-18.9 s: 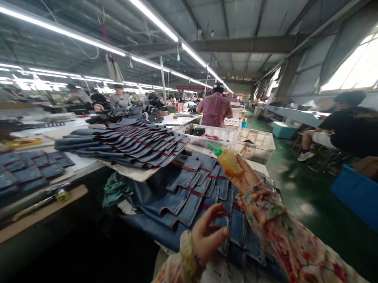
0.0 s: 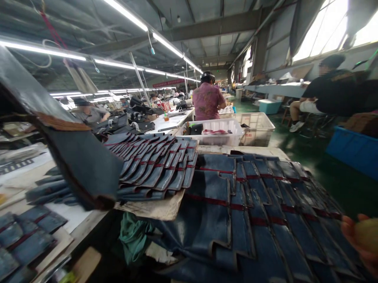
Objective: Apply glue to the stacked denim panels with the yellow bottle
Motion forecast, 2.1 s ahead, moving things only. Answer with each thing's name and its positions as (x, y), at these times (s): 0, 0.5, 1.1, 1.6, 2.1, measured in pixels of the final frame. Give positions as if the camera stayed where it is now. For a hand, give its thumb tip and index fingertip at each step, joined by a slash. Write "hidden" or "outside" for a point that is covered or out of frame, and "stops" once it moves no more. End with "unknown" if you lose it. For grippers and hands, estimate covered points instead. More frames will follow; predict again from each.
yellow glue bottle with green nozzle: hidden hidden (287, 186) (233, 163) (213, 180)
blue denim panel with orange stripe: hidden (183, 190) (180, 186) (174, 189) (175, 184)

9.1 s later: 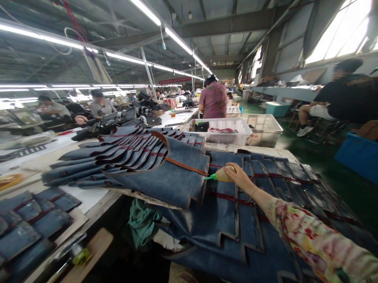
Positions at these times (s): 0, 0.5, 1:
yellow glue bottle with green nozzle: (225, 174) (227, 180) (227, 196)
right hand: (225, 168)/(226, 166) (229, 176)/(229, 172) (229, 191)/(227, 183)

